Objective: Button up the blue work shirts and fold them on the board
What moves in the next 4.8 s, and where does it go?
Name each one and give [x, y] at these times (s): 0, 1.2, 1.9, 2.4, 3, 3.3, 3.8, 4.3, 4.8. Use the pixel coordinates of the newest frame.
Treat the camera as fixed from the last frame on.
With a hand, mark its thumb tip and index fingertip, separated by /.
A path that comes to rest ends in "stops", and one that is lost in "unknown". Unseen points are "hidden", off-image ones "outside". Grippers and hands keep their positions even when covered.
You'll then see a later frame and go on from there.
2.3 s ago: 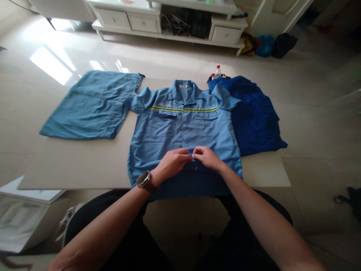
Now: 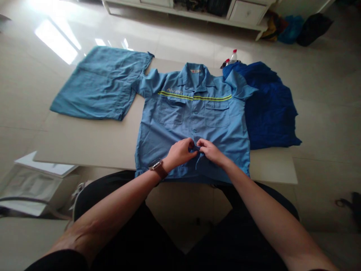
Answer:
light blue work shirt with yellow stripe: [193, 122] [194, 121] [193, 122] [193, 121] [193, 123] [194, 124] [193, 126] [192, 128] [190, 133]
left hand: [196, 152]/[194, 149] [191, 147]/[193, 148] [193, 152]/[194, 148] [189, 148]/[194, 147] [189, 148]/[194, 147] [190, 153]/[196, 152] [193, 175]/[198, 167] [195, 172]/[191, 172] [194, 147]/[194, 145]
right hand: [199, 150]/[198, 148] [195, 148]/[194, 147] [196, 148]/[195, 146] [196, 146]/[195, 145] [198, 145]/[195, 144] [203, 143]/[202, 143] [201, 145]/[200, 144] [208, 145]/[201, 143] [197, 145]/[197, 144]

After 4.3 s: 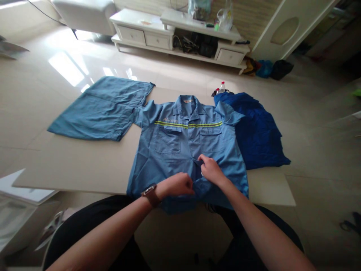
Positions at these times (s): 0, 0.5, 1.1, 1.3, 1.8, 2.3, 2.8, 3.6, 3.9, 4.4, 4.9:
light blue work shirt with yellow stripe: [188, 149] [187, 154] [188, 157] [187, 157] [185, 160] [184, 163] [185, 165] [184, 168] [184, 168] stops
left hand: [192, 196]/[188, 195] [191, 168]/[190, 165] [189, 177]/[191, 176] [187, 178]/[186, 176] [182, 195]/[180, 187] [187, 167]/[187, 165] [186, 170]/[190, 169] [188, 166]/[184, 163] [184, 161]/[185, 160] [184, 161]/[188, 163] [185, 162]/[188, 166]
right hand: [204, 165]/[197, 163] [194, 166]/[193, 165] [201, 168]/[202, 170] [194, 172]/[199, 172] [199, 165]/[193, 163] [191, 167]/[191, 166] [198, 165]/[195, 166] [194, 161]/[191, 161] [190, 159]/[190, 162] stops

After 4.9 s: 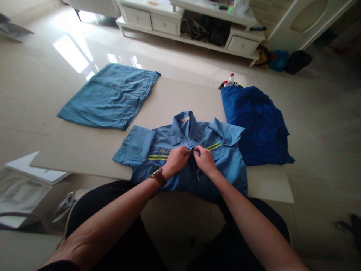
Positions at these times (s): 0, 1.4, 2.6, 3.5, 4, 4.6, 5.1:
light blue work shirt with yellow stripe: [189, 160] [188, 161] [189, 160] [191, 162] [188, 165] [182, 168] [186, 183]
left hand: [188, 155]/[190, 158] [190, 156]/[191, 157] [191, 153]/[193, 153] [180, 147]/[180, 145] [144, 143]/[143, 139] [142, 151]/[135, 144] [127, 156]/[129, 153]
right hand: [193, 151]/[193, 153] [192, 150]/[194, 150] [194, 148]/[201, 146] [210, 145]/[211, 145] [251, 145]/[250, 142] [221, 148]/[220, 139] [254, 153]/[252, 152]

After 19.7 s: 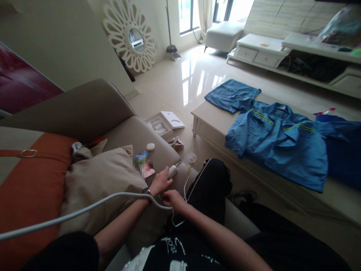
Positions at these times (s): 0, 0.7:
white smartphone: [169, 175] [174, 183]
left hand: [170, 180]/[171, 173] [167, 184]/[171, 182]
right hand: [162, 202]/[161, 204] [169, 180]/[170, 184]

